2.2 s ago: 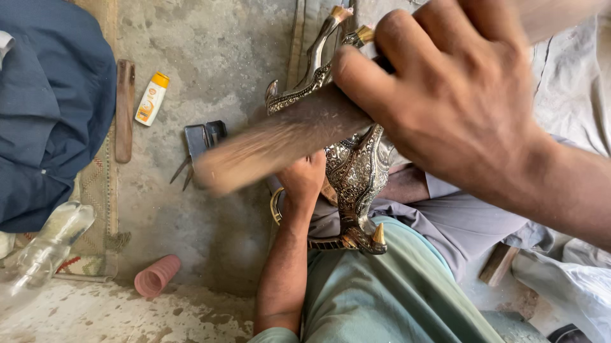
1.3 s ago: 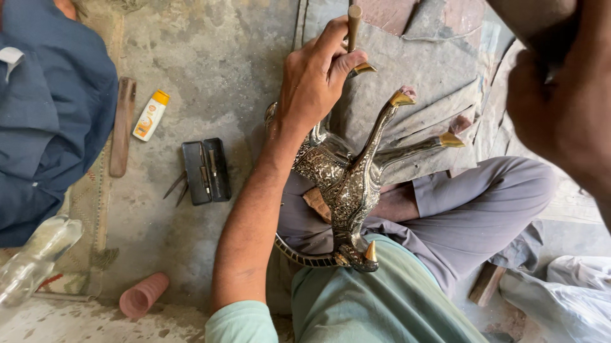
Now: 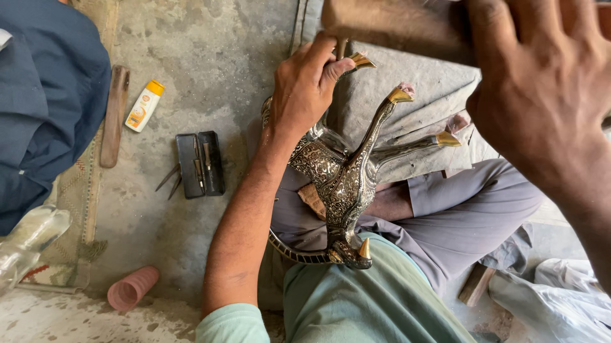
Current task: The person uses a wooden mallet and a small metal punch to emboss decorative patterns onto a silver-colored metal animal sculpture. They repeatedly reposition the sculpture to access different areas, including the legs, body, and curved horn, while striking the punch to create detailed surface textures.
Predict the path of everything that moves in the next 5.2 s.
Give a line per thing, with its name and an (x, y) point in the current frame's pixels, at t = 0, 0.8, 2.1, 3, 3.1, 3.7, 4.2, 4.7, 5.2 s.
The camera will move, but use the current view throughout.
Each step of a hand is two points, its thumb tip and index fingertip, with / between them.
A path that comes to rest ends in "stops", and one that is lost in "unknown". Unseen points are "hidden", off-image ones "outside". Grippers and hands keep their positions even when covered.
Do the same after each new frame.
flat wooden mallet: (449, 27) (481, 25) (451, 21) (424, 31) (449, 31) (440, 30) (441, 23) (408, 23) (435, 17)
small metal punch: (341, 50) (338, 36) (320, 44) (318, 48) (312, 49) (311, 50) (311, 48) (311, 52) (304, 49)
left hand: (350, 60)/(342, 34) (346, 59)/(337, 38) (335, 69)/(323, 44) (330, 69)/(317, 39) (329, 69)/(315, 39) (326, 69)/(308, 41) (325, 70)/(308, 49) (326, 73)/(306, 53) (324, 73)/(302, 51)
right hand: (505, 66)/(516, 3) (505, 56)/(510, 6) (490, 53)/(482, 10) (485, 42)/(468, 28) (488, 49)/(469, 33) (478, 50)/(452, 33) (473, 40)/(439, 21) (468, 37)/(445, 14) (464, 35)/(442, 27)

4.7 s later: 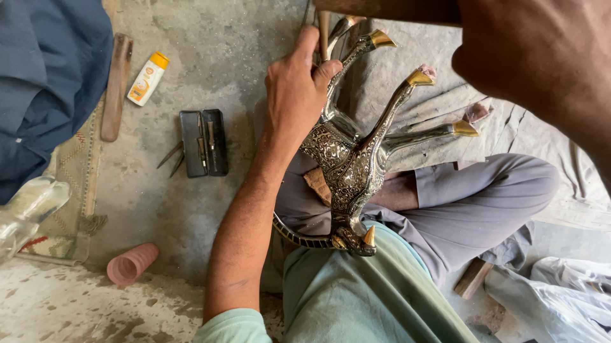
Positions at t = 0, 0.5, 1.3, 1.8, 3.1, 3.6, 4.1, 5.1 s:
engraved silver ibex sculpture: (342, 159) (342, 156) (341, 157) (343, 155) (344, 146) (344, 145) (342, 147) (346, 143)
flat wooden mallet: (430, 10) (457, 4) (448, 2) (417, 4) hidden (352, 24) (359, 31) (345, 61)
small metal punch: (324, 36) (317, 33) (313, 39) (312, 44) (300, 49) (288, 63) (285, 70) hidden
left hand: (338, 60)/(319, 37) (336, 59)/(315, 35) (332, 64)/(312, 42) (328, 65)/(308, 44) (318, 64)/(301, 61) (310, 73)/(296, 71) (309, 79)/(294, 77) (306, 100)/(298, 95)
right hand: (491, 26)/(469, 1) (487, 25)/(463, 15) (487, 24)/(467, 10) (478, 13)/outside unknown

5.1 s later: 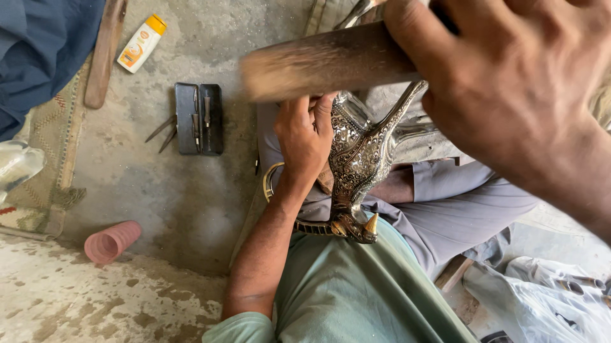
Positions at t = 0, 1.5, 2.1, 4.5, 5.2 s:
engraved silver ibex sculpture: (355, 143) (340, 150) (340, 150) (399, 116) (447, 89)
flat wooden mallet: (382, 55) (586, 148) hidden hidden hidden
small metal punch: hidden (253, 128) (345, 52) (295, 138) (348, 137)
left hand: (331, 92)/(322, 87) (280, 131)/(265, 127) (355, 75)/(344, 70) (319, 145)/(305, 147) (383, 158)/(353, 152)
right hand: (457, 50)/(431, 22) (536, 191)/(563, 180) (500, 239)/(509, 235) outside/(603, 135) outside

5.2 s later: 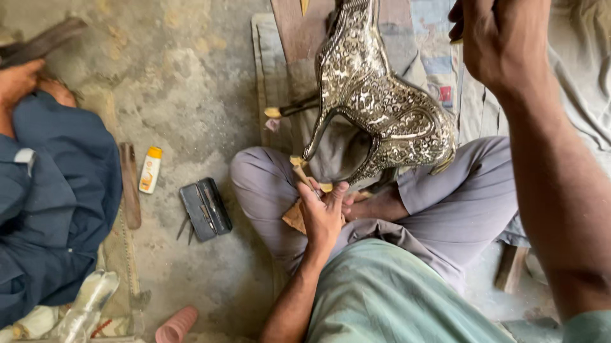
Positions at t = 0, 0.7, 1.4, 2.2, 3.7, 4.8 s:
engraved silver ibex sculpture: (374, 100) (379, 109) (393, 100) (391, 102) (405, 108) (385, 108)
flat wooden mallet: hidden hidden hidden (416, 200) (396, 194) (447, 217)
left hand: (342, 186)/(321, 187) (339, 201)/(311, 193) (339, 191)/(315, 187) (336, 192)/(311, 187) (341, 194)/(312, 188) (342, 196)/(312, 189)
right hand: outside (471, 246)/(479, 241) unknown

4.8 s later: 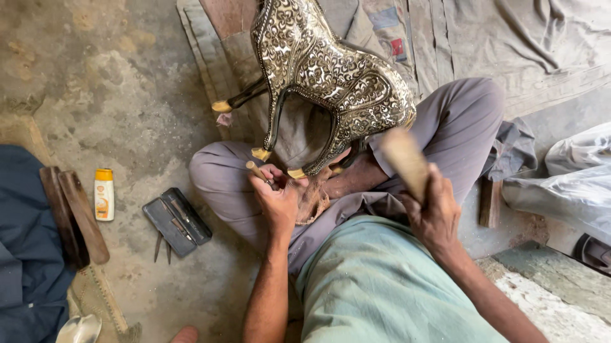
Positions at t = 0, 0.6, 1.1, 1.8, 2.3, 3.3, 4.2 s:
engraved silver ibex sculpture: (329, 74) (320, 77) (337, 71) (334, 65) (342, 75) (328, 69) (321, 85)
flat wooden mallet: (411, 171) (432, 129) (320, 147) (339, 101) (338, 46) (411, 50) (401, 45)
small metal punch: (258, 173) (257, 175) (255, 165) (256, 172) (255, 170) (250, 172) (271, 185)
right hand: (411, 191)/(440, 162) (434, 168)/(447, 131) (343, 193)/(339, 144) (383, 118)/(345, 77) (387, 89)/(355, 40) (434, 88)/(432, 29) (427, 68)/(412, 29)

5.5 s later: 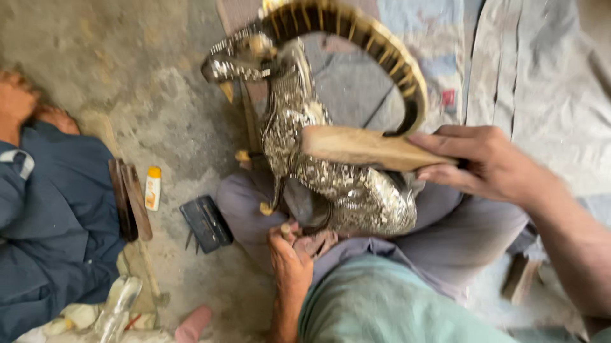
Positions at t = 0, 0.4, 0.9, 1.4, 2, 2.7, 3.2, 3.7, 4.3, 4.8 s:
engraved silver ibex sculpture: (329, 171) (325, 164) (323, 150) (336, 157) (336, 148) (331, 155) (330, 163) (326, 146) (326, 129) (325, 128)
flat wooden mallet: (387, 151) (458, 211) (435, 216) (478, 231) (461, 154) (487, 177) (486, 179) (410, 191) (396, 207) (366, 184)
small metal punch: (287, 233) (286, 234) (291, 229) (244, 201) (258, 158) (242, 161) (258, 175) (289, 160) hidden hidden
left hand: (301, 239)/(288, 226) (299, 239)/(288, 228) (301, 237)/(290, 226) (290, 218)/(259, 203) (304, 167)/(269, 169) (255, 174)/(250, 165) (285, 181)/(263, 167) (302, 164)/(288, 155) (287, 162)/(282, 152) (285, 164)/(275, 156)
right hand: (427, 169)/(413, 133) (474, 245)/(470, 202) (436, 260)/(459, 227) (437, 259)/(464, 241) (406, 196)/(449, 171) (425, 212)/(463, 202) (424, 224)/(465, 209) (406, 224)/(441, 202) (404, 209)/(408, 192) (397, 204)/(394, 180)

